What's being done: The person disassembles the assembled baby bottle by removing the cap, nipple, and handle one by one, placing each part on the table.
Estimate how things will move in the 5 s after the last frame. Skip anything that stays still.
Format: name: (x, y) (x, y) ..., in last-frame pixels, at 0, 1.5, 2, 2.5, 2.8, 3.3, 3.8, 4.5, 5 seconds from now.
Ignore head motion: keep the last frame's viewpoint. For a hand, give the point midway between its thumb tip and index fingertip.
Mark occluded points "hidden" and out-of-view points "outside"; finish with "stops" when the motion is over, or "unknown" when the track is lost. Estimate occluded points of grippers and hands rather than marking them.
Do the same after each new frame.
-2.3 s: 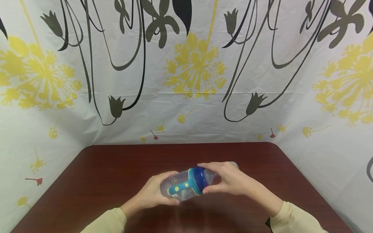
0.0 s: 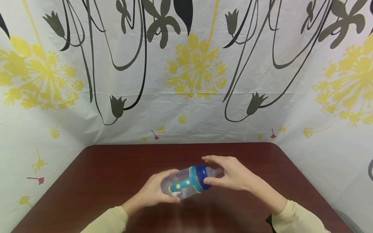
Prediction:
blue nipple collar with straw: (205, 176) (204, 178) (205, 178) (204, 179) (205, 178) (208, 172) (211, 165) (215, 153) (222, 146)
right hand: (206, 170) (205, 175) (203, 179) (202, 181) (203, 180) (207, 174) (209, 167) (214, 155) (220, 148)

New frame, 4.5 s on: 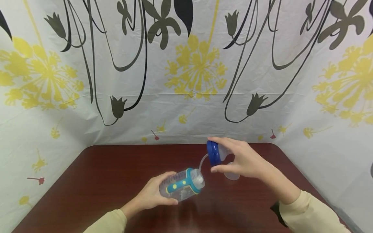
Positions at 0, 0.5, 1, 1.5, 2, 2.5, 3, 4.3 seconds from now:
blue nipple collar with straw: (216, 153) (222, 146) (228, 144) (234, 144) (238, 147) (239, 150) (241, 154) (237, 166)
right hand: (214, 155) (220, 148) (227, 146) (232, 146) (237, 149) (238, 151) (239, 155) (237, 167)

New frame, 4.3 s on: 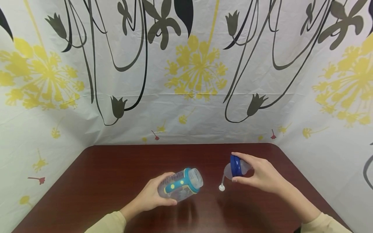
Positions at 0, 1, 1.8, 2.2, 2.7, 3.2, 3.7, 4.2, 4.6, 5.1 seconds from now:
blue nipple collar with straw: (237, 166) (237, 177) (245, 191) (245, 196) (244, 199) stops
right hand: (237, 167) (237, 177) (245, 191) (245, 197) (244, 198) (243, 198) (243, 186) (231, 177) (215, 181) (206, 182)

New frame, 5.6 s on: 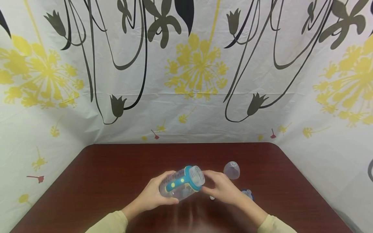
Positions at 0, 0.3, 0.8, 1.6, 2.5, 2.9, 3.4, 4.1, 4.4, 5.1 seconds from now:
teal and yellow bottle handle: (188, 179) (189, 179) (190, 179) (191, 179) (194, 176) (198, 173) (202, 170) (207, 167) (209, 165) (212, 160)
right hand: (202, 182) (201, 182) (201, 182) (202, 181) (207, 178) (210, 176) (215, 173) (220, 170) (222, 168) (226, 163)

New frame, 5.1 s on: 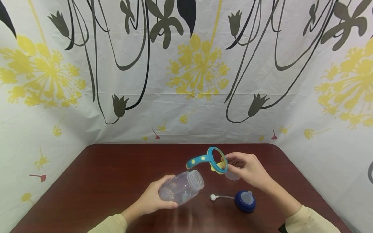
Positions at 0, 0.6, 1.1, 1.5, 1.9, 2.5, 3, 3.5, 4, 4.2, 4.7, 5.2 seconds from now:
teal and yellow bottle handle: (213, 160) (214, 153) (214, 146) (212, 142) (210, 141) (209, 140) (206, 139) (205, 140) (203, 142) (202, 142) (200, 144) (197, 147)
right hand: (227, 164) (229, 157) (229, 153) (227, 150) (223, 149) (221, 150) (218, 149) (215, 150) (213, 153) (213, 154) (210, 156) (208, 158)

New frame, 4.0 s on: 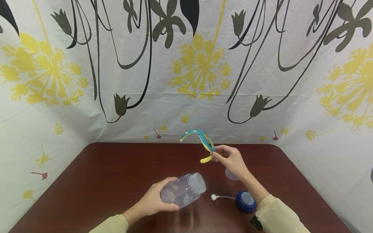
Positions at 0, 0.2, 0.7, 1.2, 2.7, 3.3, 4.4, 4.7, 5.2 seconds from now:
teal and yellow bottle handle: (205, 142) (204, 142) (202, 144) (199, 147) (196, 154) (196, 157) (194, 161) stops
right hand: (215, 153) (215, 154) (212, 156) (209, 158) (206, 165) (205, 168) (205, 171) stops

